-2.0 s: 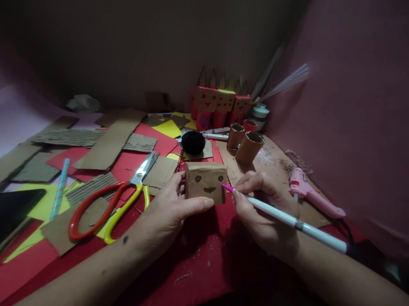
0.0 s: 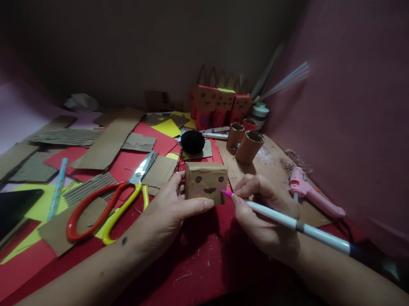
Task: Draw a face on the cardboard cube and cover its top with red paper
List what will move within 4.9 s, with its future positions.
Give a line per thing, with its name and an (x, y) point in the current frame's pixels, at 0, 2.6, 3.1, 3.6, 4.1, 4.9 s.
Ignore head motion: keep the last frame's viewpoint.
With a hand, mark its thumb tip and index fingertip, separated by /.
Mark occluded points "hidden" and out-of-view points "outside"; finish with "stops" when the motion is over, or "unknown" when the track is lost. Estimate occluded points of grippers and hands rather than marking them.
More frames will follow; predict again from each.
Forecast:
cardboard cube with a drawn face: (206, 184) (207, 183) (207, 183) (209, 178) (204, 177) (202, 175)
white marker with pink tip: (286, 221) hidden (285, 224) (293, 217) (280, 220) (273, 219)
left hand: (220, 196)/(206, 172) (218, 195)/(205, 173) (217, 195)/(206, 172) (216, 192)/(211, 173) (214, 193)/(205, 170) (211, 194)/(198, 162)

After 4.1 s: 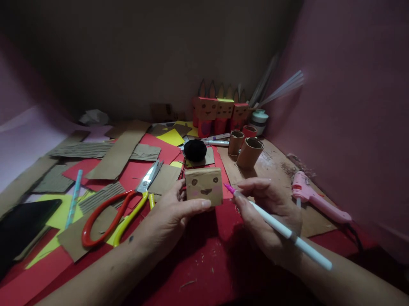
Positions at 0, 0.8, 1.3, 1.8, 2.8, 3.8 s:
cardboard cube with a drawn face: (204, 187) (202, 185) (204, 180) (213, 194) stops
white marker with pink tip: (279, 226) (272, 225) (283, 198) (296, 173) (276, 173) (267, 187)
white cap of the pink marker: hidden hidden hidden hidden (213, 188) (230, 201)
left hand: (216, 200)/(207, 178) (213, 201)/(201, 170) (212, 196)/(196, 172) unknown
right hand: (237, 199)/(237, 193) (236, 202)/(235, 199) (241, 191)/(247, 188) (250, 162)/(249, 167) (261, 170)/(256, 177) (243, 188)/(245, 194)

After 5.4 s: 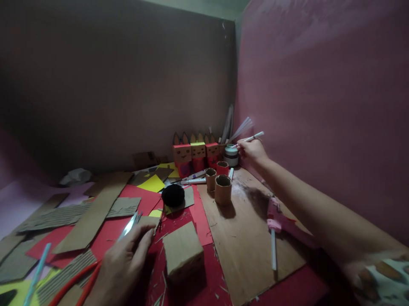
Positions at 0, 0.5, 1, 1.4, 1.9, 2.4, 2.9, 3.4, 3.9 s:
white marker with pink tip: (251, 139) (229, 134) hidden hidden hidden hidden hidden hidden hidden
white marker with blue tip: (194, 176) (194, 176) (194, 176) (194, 176) (194, 176) (194, 176) (194, 176) (194, 176) (194, 166)
right hand: (236, 136)/(237, 137) (220, 129)/(222, 129) (226, 123)/(227, 123) (238, 118)/(235, 120) (240, 128)/(237, 133) (227, 172)/(228, 190) (220, 206)/(212, 205) (210, 211)/(211, 227) (209, 211)/(213, 229)

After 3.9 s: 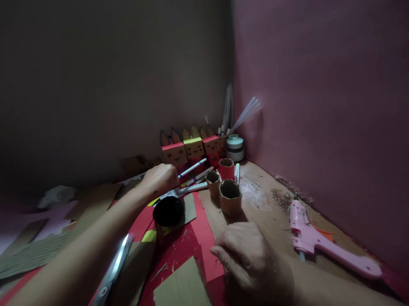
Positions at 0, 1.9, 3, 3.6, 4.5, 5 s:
cardboard cube with a drawn face: (181, 289) (181, 289) (176, 264) (174, 270) (178, 274) (178, 274)
white marker with blue tip: (190, 169) outside (275, 271) outside outside outside
white cap of the blue marker: (180, 177) outside hidden hidden hidden hidden
left hand: (179, 182)/(174, 181) outside outside/(181, 247) outside/(173, 250) outside/(176, 251) outside/(176, 251)
right hand: (215, 245)/(223, 265) outside/(215, 284) (221, 233)/(209, 232) outside outside outside

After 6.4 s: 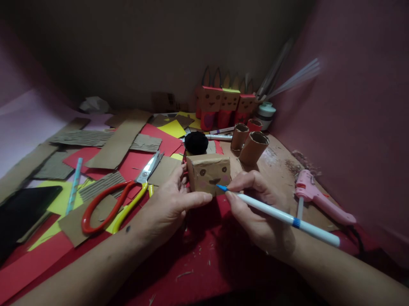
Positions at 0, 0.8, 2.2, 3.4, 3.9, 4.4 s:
white marker with blue tip: (279, 214) (274, 215) (278, 215) (283, 221) (283, 219) (275, 214)

